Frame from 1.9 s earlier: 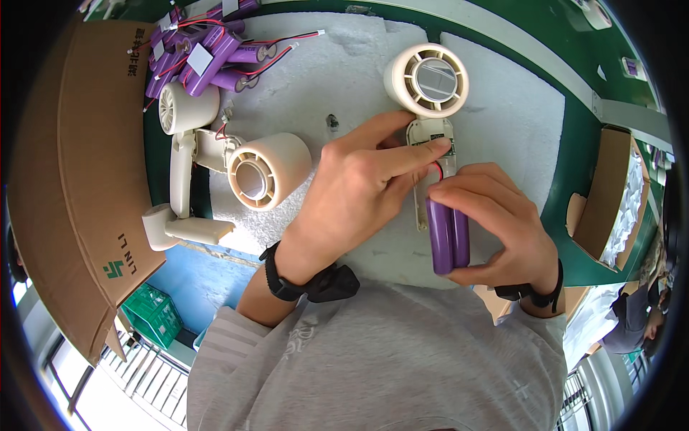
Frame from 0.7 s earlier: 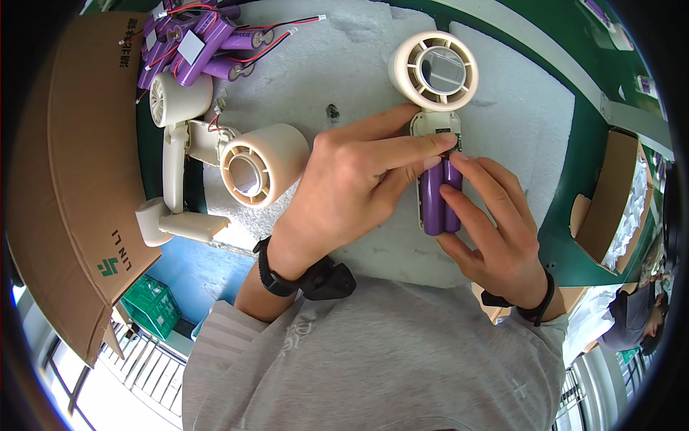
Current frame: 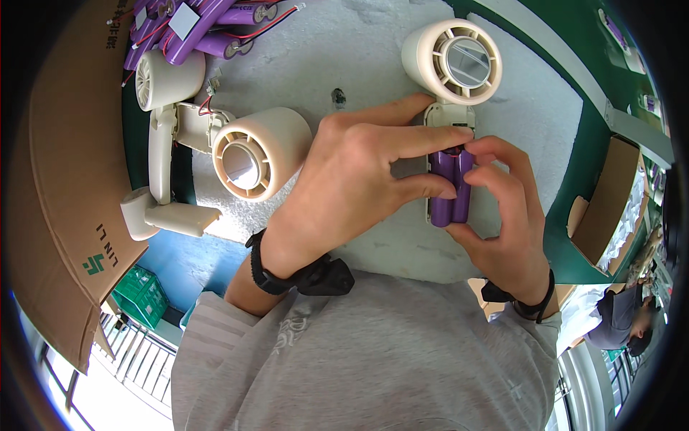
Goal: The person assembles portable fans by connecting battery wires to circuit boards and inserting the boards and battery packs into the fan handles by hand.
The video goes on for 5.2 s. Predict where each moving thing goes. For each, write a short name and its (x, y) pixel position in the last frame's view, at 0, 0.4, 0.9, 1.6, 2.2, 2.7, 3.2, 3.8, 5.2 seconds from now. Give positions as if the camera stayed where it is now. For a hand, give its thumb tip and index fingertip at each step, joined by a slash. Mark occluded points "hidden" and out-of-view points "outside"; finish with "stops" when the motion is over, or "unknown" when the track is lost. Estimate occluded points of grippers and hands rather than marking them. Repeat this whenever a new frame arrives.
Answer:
purple battery pack: (194, 24) (194, 24) (194, 24) (194, 24) outside (445, 126) (454, 126) (462, 144) (455, 136)
left hand: (437, 193)/(464, 131) (435, 184)/(463, 126) (439, 184)/(466, 133) (450, 177)/(447, 159) (461, 177)/(463, 149) (460, 142)/(461, 106) (457, 158)/(458, 79) (465, 176)/(471, 93) (473, 184)/(463, 87)
right hand: (454, 216)/(467, 176) (456, 211)/(461, 145) (444, 214)/(453, 159) (369, 12)/outside outside (479, 94)/(475, 94) (442, 157)/(443, 146) (455, 162)/(453, 158) (462, 165)/(453, 155)

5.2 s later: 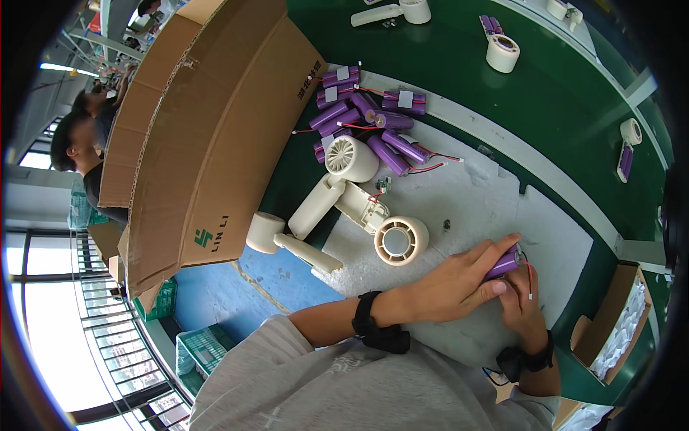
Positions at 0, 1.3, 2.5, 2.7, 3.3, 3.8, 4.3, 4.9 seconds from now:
purple battery pack: (502, 263) (506, 262) (489, 269) (488, 273) (491, 248) (516, 286) (541, 299) (520, 303)
cream handheld fan with open handle: (399, 12) (399, 12) (416, 27) (432, 40) (528, 207) (525, 237) (527, 244) (522, 252)
left hand: (506, 289)/(513, 233) (500, 275)/(521, 234) (508, 295)/(526, 243) (509, 302)/(528, 251) (497, 287)/(513, 224) (501, 316)/(521, 257) (494, 272)/(510, 254) (491, 276)/(507, 263)
right hand: (501, 286)/(497, 278) (500, 281)/(504, 285) (443, 30)/(428, 7) (463, 43)/(447, 21) (548, 267)/(538, 246) (510, 307)/(521, 273) (519, 282)/(533, 282) (505, 285)/(513, 280)

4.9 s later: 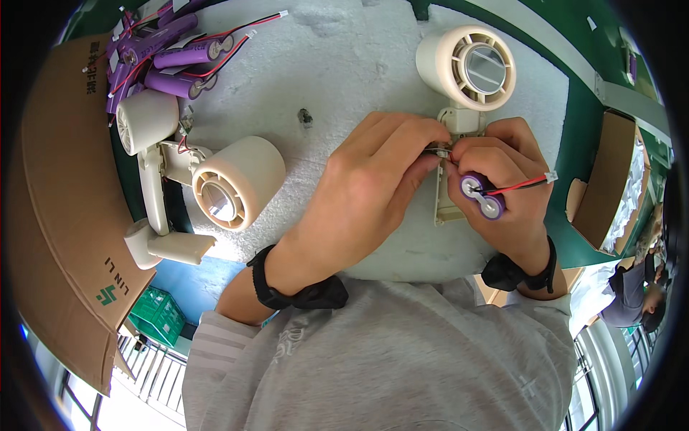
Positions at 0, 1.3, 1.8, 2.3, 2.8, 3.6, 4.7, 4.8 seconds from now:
purple battery pack: (482, 195) (479, 206) (490, 195) (493, 195) (493, 192) (485, 194) (538, 177) (537, 176)
cream handheld fan with open handle: (461, 113) (439, 124) (434, 130) (434, 132) (431, 136) (427, 137) (448, 142) (442, 142)
small green circuit board: (435, 151) (429, 165) (437, 157) (438, 156) (438, 152) (437, 153) (459, 156) (455, 156)
left hand: (420, 161)/(440, 138) (411, 179)/(446, 130) (410, 176)/(445, 116) (420, 170)/(455, 110) (422, 169)/(457, 112) (421, 169)/(458, 111) (422, 169)/(463, 145) (421, 168)/(462, 144)
right hand: (449, 167)/(460, 162) (439, 181)/(444, 159) (450, 169)/(452, 152) (453, 169)/(455, 151) (453, 164)/(455, 146) (452, 166)/(453, 141) (508, 148)/(512, 136) (513, 145)/(515, 135)

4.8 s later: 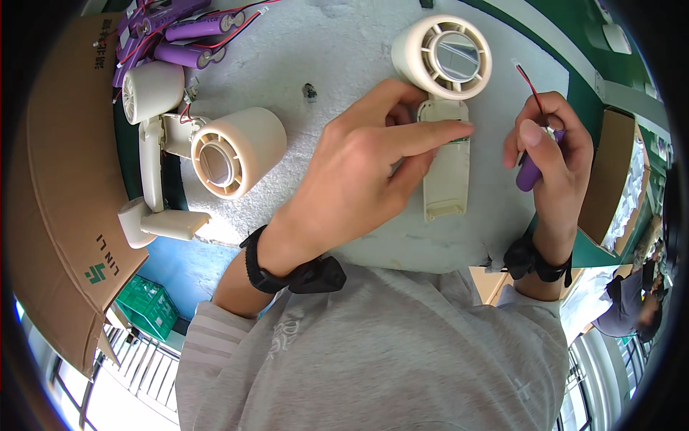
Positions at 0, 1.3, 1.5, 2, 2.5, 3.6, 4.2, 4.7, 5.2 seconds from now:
purple battery pack: (538, 159) (511, 165) (499, 174) (504, 177) (500, 164) (479, 186) (474, 186) (479, 183) (486, 170)
cream handheld fan with open handle: (444, 108) (428, 93) (429, 93) (427, 93) (430, 92) (432, 93) (431, 92) (431, 91) (436, 108)
small green circuit board: (456, 138) (449, 116) (448, 118) (447, 119) (449, 120) (447, 121) (447, 120) (447, 120) (448, 141)
left hand: (422, 151)/(463, 126) (428, 139)/(442, 105) (430, 139)/(444, 104) (437, 138)/(445, 106) (430, 132)/(447, 103) (414, 146)/(449, 107) unknown
right hand: (514, 128)/(516, 120) (467, 144)/(460, 126) (460, 148)/(455, 128) (468, 142)/(462, 125) (449, 141)/(447, 124) (451, 154)/(451, 149) (447, 154)/(447, 148) (448, 151)/(449, 146) (460, 137)/(465, 106)

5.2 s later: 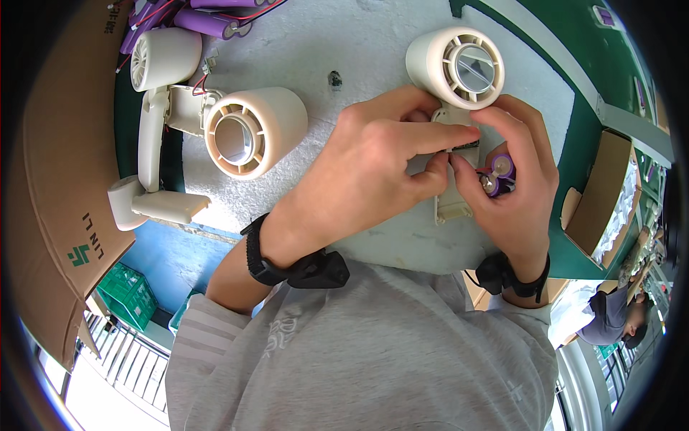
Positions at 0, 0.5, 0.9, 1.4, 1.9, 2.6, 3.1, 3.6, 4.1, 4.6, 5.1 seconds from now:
purple battery pack: (497, 176) (495, 176) (498, 166) (507, 223) (521, 207) (492, 238) (462, 213) (455, 196) (449, 186) stops
small green circuit board: (464, 145) (462, 146) (464, 140) (451, 132) (456, 136) (462, 137) (461, 135) (464, 140) hidden hidden hidden
right hand: (474, 143)/(485, 113) (461, 154)/(468, 119) (456, 152)/(469, 116) (512, 289)/(478, 160) (534, 268)/(476, 151) (479, 308)/(478, 186) (459, 246)/(457, 187) (452, 232)/(457, 180) (443, 214)/(456, 177) (447, 224)/(457, 181) (444, 217)/(469, 206)

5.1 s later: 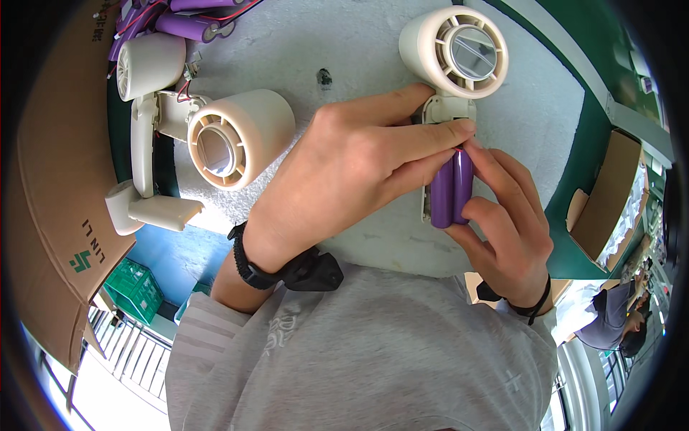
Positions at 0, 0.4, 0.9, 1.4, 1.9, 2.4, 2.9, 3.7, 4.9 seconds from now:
purple battery pack: (451, 187) (450, 188) (448, 180) (450, 178) (451, 174) (451, 167) (446, 176) outside outside
cream handheld fan with open handle: (450, 105) (450, 105) (450, 99) (452, 98) (454, 96) (456, 89) (451, 104) outside outside
small green circuit board: hidden hidden hidden (449, 134) (451, 131) (456, 122) (450, 133) hidden hidden
purple battery pack: (205, 2) (205, 2) (205, 2) (205, 2) (205, 2) (205, 2) (205, 2) (205, 2) (338, 89)
left hand: (428, 155)/(463, 123) (431, 171)/(463, 124) (433, 183)/(467, 121) (438, 179)/(466, 119) (442, 178)/(470, 119) (444, 163)/(469, 105) (434, 171)/(463, 118) (443, 152)/(451, 97) (468, 177)/(475, 149)
right hand: (444, 219)/(470, 209) (445, 218)/(475, 213) (447, 212)/(471, 188) (456, 208)/(483, 188) (451, 202)/(470, 161) (452, 207)/(464, 148) (446, 185)/(455, 139) (478, 28)/outside (257, 152)/(246, 87)

